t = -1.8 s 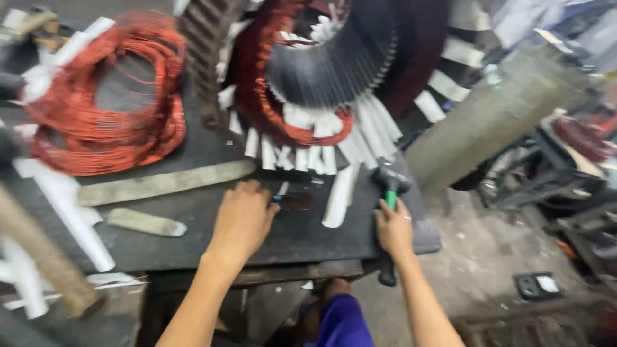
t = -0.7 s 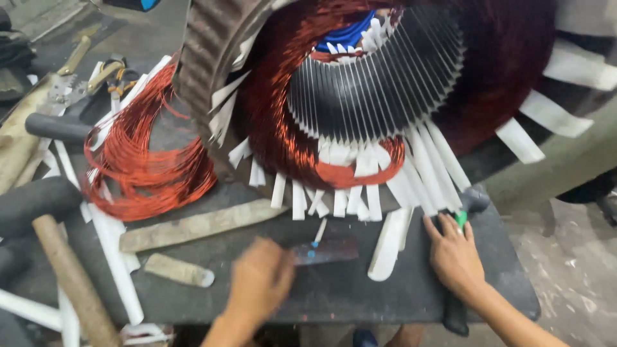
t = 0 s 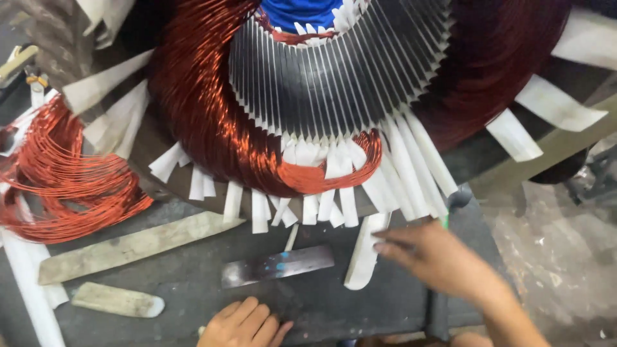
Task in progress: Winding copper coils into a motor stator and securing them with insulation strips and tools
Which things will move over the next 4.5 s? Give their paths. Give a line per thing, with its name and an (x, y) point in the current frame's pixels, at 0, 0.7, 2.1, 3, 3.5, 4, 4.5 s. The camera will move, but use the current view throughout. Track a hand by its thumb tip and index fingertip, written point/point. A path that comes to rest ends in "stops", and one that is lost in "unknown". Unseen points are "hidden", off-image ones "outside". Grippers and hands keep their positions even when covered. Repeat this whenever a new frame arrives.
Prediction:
left hand: (292, 319)/(269, 329) (289, 312)/(261, 328) (278, 298)/(261, 305) (276, 294)/(258, 302) (275, 294)/(260, 299) stops
right hand: (378, 250)/(376, 237) (349, 189)/(350, 177) (372, 158)/(375, 137) (371, 160)/(372, 140) (367, 162)/(370, 138) stops

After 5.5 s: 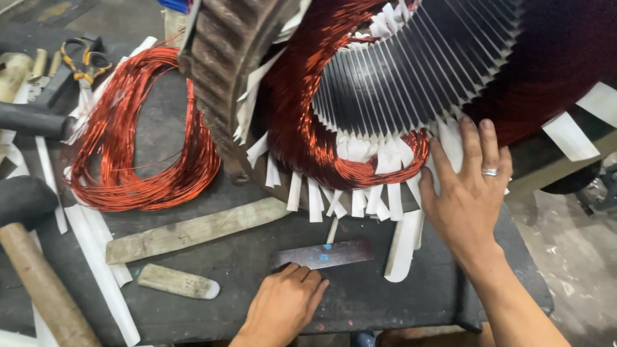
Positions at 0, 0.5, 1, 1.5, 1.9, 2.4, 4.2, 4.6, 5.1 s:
beige-handled wire stripper pliers: (39, 85) (39, 85) (39, 85) (39, 85) hidden hidden (265, 315) (508, 246) (493, 172)
left hand: (326, 284)/(311, 289) (325, 283)/(310, 290) (326, 282)/(310, 288) (325, 282)/(310, 288) (326, 283)/(312, 288) (328, 282)/(315, 285) (215, 281)/(185, 268) (445, 157)/(441, 167) (465, 176)/(446, 152)
right hand: (427, 163)/(432, 136) (433, 163)/(434, 141) (431, 163)/(434, 140) (431, 163)/(433, 140) (431, 167)/(435, 142) (443, 201)/(465, 160) outside/(374, 264) (515, 296)/(506, 220) (489, 202)/(465, 132)

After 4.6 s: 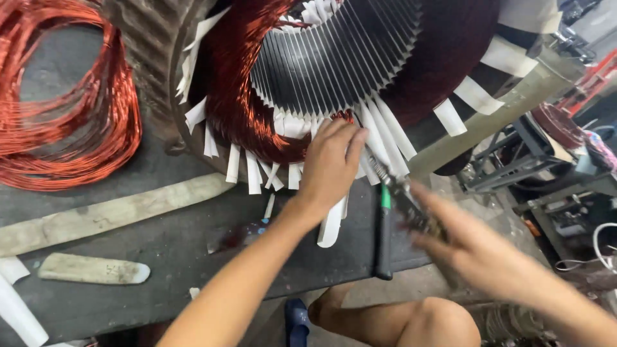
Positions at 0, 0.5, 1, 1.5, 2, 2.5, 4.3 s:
beige-handled wire stripper pliers: (410, 204) (397, 145) (401, 142) (398, 136) (369, 134) (368, 135) (462, 322)
left hand: (365, 131)/(362, 141) (380, 152)/(366, 131) (375, 153)/(368, 129) (374, 157)/(369, 130) (370, 156)/(366, 132) (372, 159)/(368, 132) (353, 157)/(365, 121)
right hand: (414, 240)/(409, 183) (397, 166)/(380, 111) (403, 148)/(373, 106) (406, 135)/(375, 104) (403, 168)/(376, 118) (404, 174)/(379, 121) (491, 345)/(475, 332)

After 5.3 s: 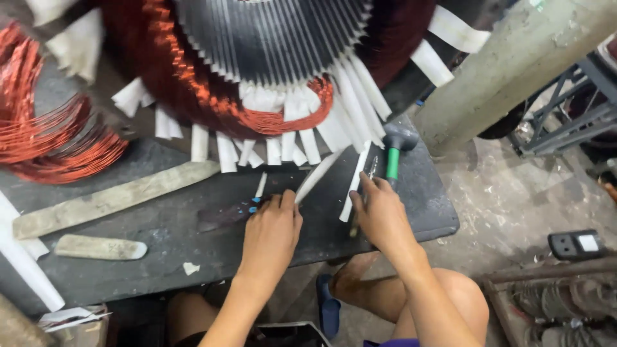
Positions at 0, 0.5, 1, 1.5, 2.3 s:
beige-handled wire stripper pliers: (366, 188) (339, 192) stops
short rounded white insulation sheet: (316, 177) (348, 242) (312, 116) (319, 91) (328, 72)
long white insulation sheet: (355, 181) (407, 199) (398, 161) (401, 85) (386, 66)
left hand: (293, 211)/(292, 207) (311, 276)/(310, 276) (310, 146)/(302, 125) (347, 117)/(335, 91) (311, 54)/(312, 26)
right hand: (352, 193)/(360, 173) (383, 229)/(389, 206) (409, 212)/(416, 169) (399, 116)/(418, 89) (387, 97)/(400, 63)

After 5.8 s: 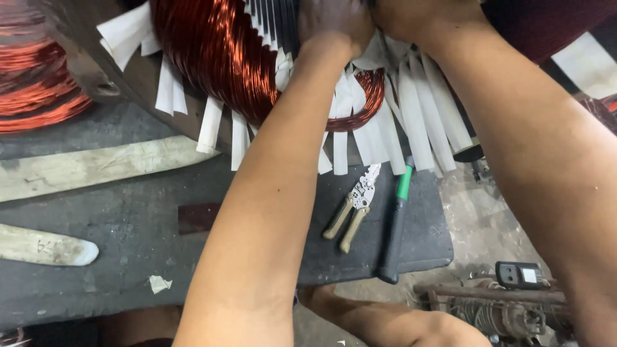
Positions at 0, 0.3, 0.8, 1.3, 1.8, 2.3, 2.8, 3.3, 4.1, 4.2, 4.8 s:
short rounded white insulation sheet: (368, 53) (373, 51) (367, 42) (368, 42) (362, 16) (363, 17) (356, 5) (360, 17) stops
long white insulation sheet: hidden hidden outside outside (399, 12) stops
left hand: (353, 5)/(356, 23) outside/(370, 1) (357, 13)/outside outside outside (346, 12)/outside (355, 4)/outside (288, 141)/(329, 86) (220, 194)/(206, 156) (220, 193)/(204, 154) (208, 185)/(151, 127)

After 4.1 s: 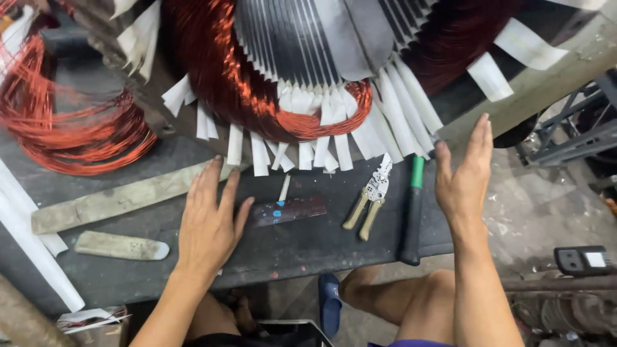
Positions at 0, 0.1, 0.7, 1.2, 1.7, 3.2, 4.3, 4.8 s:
left hand: (252, 196)/(237, 168) (252, 196)/(237, 167) (242, 190)/(198, 152) (243, 192)/(194, 154) (243, 192)/(197, 156) (245, 194)/(206, 165) (243, 195)/(213, 170) (243, 194)/(213, 169)
right hand: (440, 142)/(485, 114) (444, 140)/(490, 109) (459, 128)/(521, 107) (446, 139)/(507, 113) (452, 150)/(513, 117) (401, 190)/(407, 168) (389, 200)/(392, 176) (387, 203)/(387, 180)

